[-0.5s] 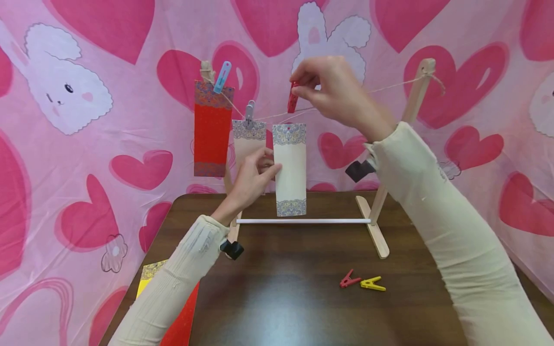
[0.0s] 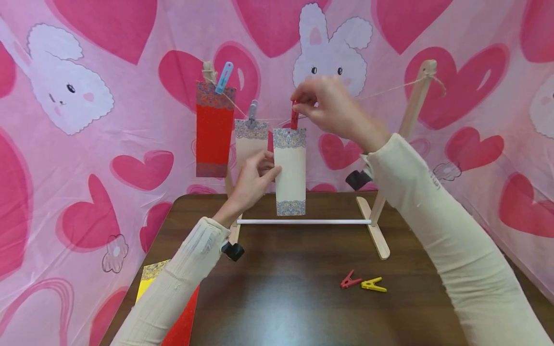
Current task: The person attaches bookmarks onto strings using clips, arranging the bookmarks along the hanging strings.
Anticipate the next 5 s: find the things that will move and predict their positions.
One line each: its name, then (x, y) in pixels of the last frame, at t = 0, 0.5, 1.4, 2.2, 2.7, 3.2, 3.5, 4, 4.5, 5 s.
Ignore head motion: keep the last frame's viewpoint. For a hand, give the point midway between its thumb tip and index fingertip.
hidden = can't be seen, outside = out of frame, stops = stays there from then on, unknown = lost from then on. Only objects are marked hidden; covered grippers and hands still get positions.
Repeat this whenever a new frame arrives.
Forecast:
left hand: (280, 166) (283, 167) (272, 185) (254, 207) (245, 220) (234, 240) (223, 252) (208, 263) (189, 268) (173, 281)
right hand: (293, 104) (293, 112) (312, 115) (338, 151) (348, 183) (359, 209) (364, 230) (378, 253) (377, 268) (380, 279)

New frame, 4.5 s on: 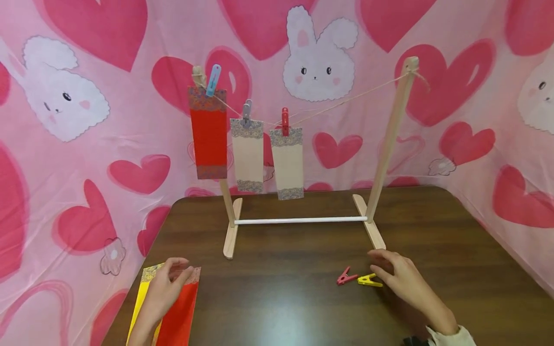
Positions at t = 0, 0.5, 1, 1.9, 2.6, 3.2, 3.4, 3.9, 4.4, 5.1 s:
red bookmark with patterned ends: (181, 309) (181, 309) (191, 313) (189, 313) (192, 297) (217, 275) (219, 269) (222, 257) (237, 245) (274, 223)
yellow plastic clip: (369, 281) (369, 281) (369, 281) (367, 280) (370, 274) (380, 251) (383, 247) (391, 237) (399, 225) (402, 202)
left hand: (187, 268) (172, 281) (183, 296) (192, 300) (198, 272) (220, 262) (224, 257) (230, 247) (241, 238) (267, 217)
right hand: (371, 263) (374, 273) (375, 275) (374, 277) (378, 282) (389, 253) (392, 249) (400, 235) (406, 224) (410, 201)

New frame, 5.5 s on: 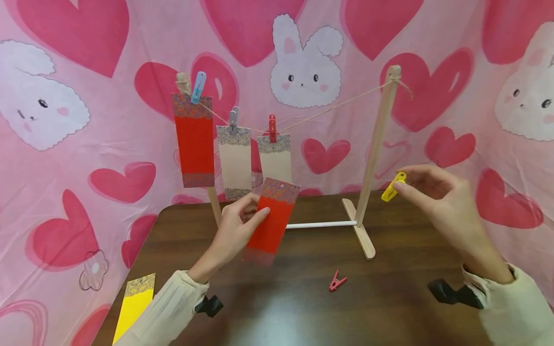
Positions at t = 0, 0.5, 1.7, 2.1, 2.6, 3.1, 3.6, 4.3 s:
red bookmark with patterned ends: (272, 222) (290, 209) (316, 175) (315, 175) (315, 181) (319, 179) (318, 163) (316, 164)
yellow plastic clip: (394, 186) (379, 168) (330, 108) (321, 106) (320, 127) (322, 130) (316, 121) (316, 121)
left hand: (268, 211) (286, 198) (309, 163) (309, 163) (310, 169) (314, 166) (311, 177) (294, 199)
right hand: (400, 181) (387, 163) (330, 96) (319, 96) (319, 118) (320, 120) (324, 117) (342, 125)

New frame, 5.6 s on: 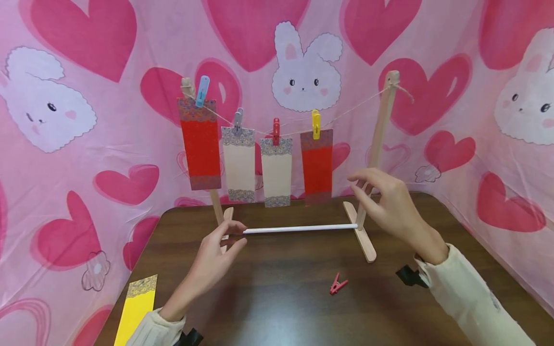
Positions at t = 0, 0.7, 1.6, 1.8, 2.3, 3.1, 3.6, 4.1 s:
yellow bookmark with patterned ends: (136, 313) (136, 313) (136, 313) (136, 313) (140, 314) (156, 313) (167, 312) (184, 309)
left hand: (244, 237) (209, 259) (165, 286) (157, 288) (140, 298) (153, 307) (162, 311) (174, 314)
right hand: (353, 185) (361, 222) (360, 267) (357, 270) (355, 280) (354, 281) (351, 280) (344, 286)

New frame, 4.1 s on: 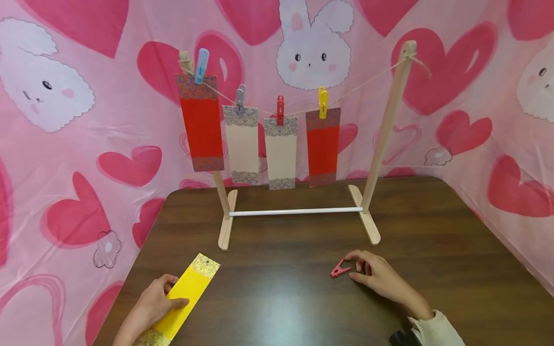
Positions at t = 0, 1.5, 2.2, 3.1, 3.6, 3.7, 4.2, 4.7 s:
yellow bookmark with patterned ends: (182, 300) (216, 259) (244, 234) (285, 206) (310, 196) (314, 194) (336, 182) (360, 166)
pinkish-red plastic clip: (338, 269) (370, 239) (385, 222) (407, 185) (412, 170) (414, 166) (415, 144) (403, 107)
left hand: (180, 294) (206, 256) (237, 238) (271, 209) (292, 197) (296, 196) (321, 180) (348, 163)
right hand: (347, 271) (378, 237) (394, 219) (411, 183) (418, 171) (420, 167) (421, 144) (409, 101)

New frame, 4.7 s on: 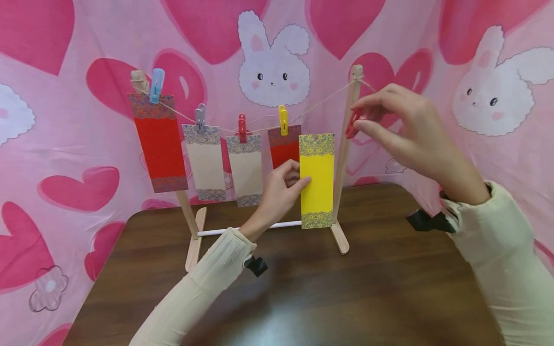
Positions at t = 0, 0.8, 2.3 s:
yellow bookmark with patterned ends: (317, 181) (333, 159) (324, 153)
pinkish-red plastic clip: (353, 124) (328, 86) (313, 107)
left hand: (311, 176) (326, 155) (320, 167)
right hand: (358, 118) (325, 74) (331, 94)

